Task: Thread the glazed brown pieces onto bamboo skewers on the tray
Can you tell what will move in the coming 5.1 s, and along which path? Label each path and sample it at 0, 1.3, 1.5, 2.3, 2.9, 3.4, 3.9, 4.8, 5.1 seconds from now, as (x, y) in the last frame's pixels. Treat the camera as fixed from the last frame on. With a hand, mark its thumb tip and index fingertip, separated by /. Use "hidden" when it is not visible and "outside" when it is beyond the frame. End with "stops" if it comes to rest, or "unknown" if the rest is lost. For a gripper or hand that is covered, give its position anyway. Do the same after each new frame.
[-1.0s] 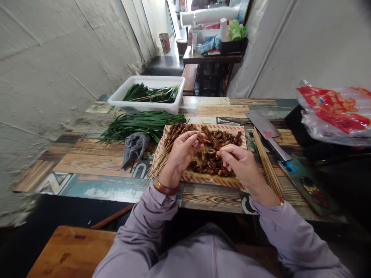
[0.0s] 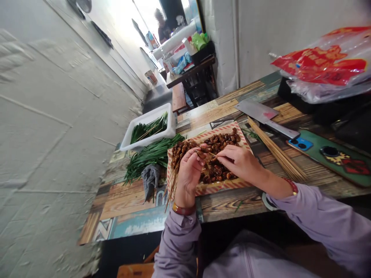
bamboo skewer with glazed brown pieces: (211, 154) (208, 156) (208, 156) (208, 155) (206, 158) (208, 160) stops
left hand: (199, 154)/(200, 150) (189, 154)/(189, 150) (189, 154)/(189, 151) (195, 154)/(195, 151) (184, 152)/(185, 149) (186, 151)/(187, 151) stops
right hand: (219, 158)/(216, 159) (220, 161)/(218, 165) (220, 160)/(219, 165) (220, 159)/(218, 164) (223, 162)/(219, 162) (232, 170)/(229, 169) stops

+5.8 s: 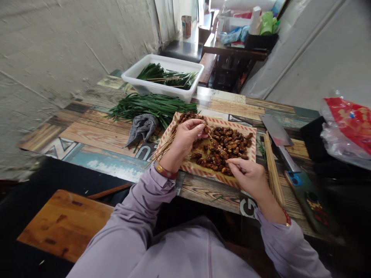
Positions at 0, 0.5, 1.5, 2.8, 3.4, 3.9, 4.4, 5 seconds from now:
bamboo skewer with glazed brown pieces: (216, 146) (217, 144) (216, 145) (221, 147) (225, 147) (225, 148) (226, 149) (218, 146)
left hand: (207, 125)/(204, 124) (207, 126)/(205, 124) (209, 127)/(205, 125) (214, 130)/(215, 130) (218, 136)/(223, 133) (219, 136)/(222, 134) (222, 137)/(224, 135) (208, 124)/(211, 121)

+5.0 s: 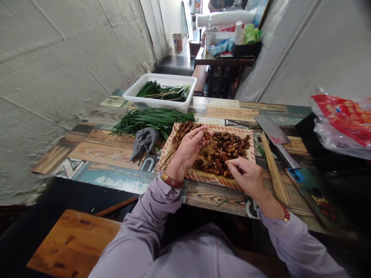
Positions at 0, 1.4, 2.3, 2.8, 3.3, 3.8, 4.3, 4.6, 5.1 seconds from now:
bamboo skewer with glazed brown pieces: (217, 151) (218, 152) (223, 148) (217, 149) (217, 148) (213, 151) (214, 152) (210, 151) (207, 151)
left hand: (206, 132)/(209, 129) (209, 136)/(211, 134) (220, 145)/(221, 146) (216, 140)/(216, 143) (219, 143)/(221, 144) (207, 133)/(208, 131) (211, 136)/(212, 133) (197, 127)/(198, 127) (196, 129)/(198, 127)
right hand: (230, 165)/(226, 167) (230, 164)/(225, 166) (224, 153)/(220, 155) (221, 156)/(217, 157) (223, 155)/(218, 158) (219, 159)/(215, 161) (220, 158)/(216, 161) (219, 160)/(215, 163) (217, 162)/(214, 166)

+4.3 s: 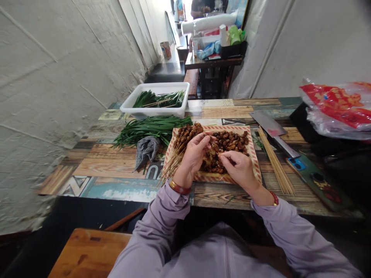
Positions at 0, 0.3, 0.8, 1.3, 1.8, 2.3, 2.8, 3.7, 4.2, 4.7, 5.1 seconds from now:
left hand: (211, 137)/(212, 134) (196, 130)/(197, 129) (196, 132)/(198, 129) (198, 132)/(200, 131) (202, 132)/(205, 131) (202, 133)/(201, 134) (201, 133)/(198, 135) (200, 133)/(197, 134) (203, 132)/(204, 132) (211, 138)/(214, 136) (211, 138)/(212, 136)

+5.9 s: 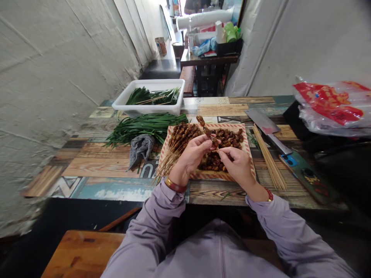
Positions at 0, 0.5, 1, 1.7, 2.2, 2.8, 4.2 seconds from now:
bamboo skewer with glazed brown pieces: (216, 146) (215, 147) (212, 147) (212, 146) (185, 147) (178, 149) hidden
left hand: (214, 142)/(217, 138) (215, 143)/(211, 143) (211, 140)/(206, 141) (195, 134)/(200, 131) (147, 154)/(153, 145) (147, 170)/(149, 157) (197, 166)/(193, 155)
right hand: (221, 152)/(218, 155) (220, 153)/(217, 156) (220, 154)/(215, 153) (214, 150)/(217, 150) (181, 148)/(187, 149) (174, 156)/(176, 157) (274, 175)/(268, 169)

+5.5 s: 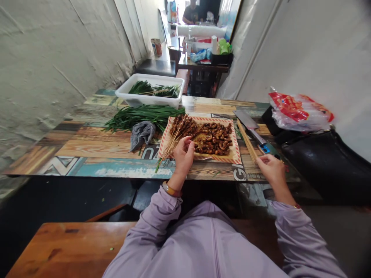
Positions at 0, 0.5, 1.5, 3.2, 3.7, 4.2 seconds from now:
bare bamboo skewer: hidden hidden hidden (258, 109) (248, 106) (226, 123)
right hand: (258, 160)/(259, 162) (256, 157)/(258, 160) (259, 163)/(259, 165) (290, 138)/(292, 141) (275, 117)/(275, 120) (253, 110)/(251, 114)

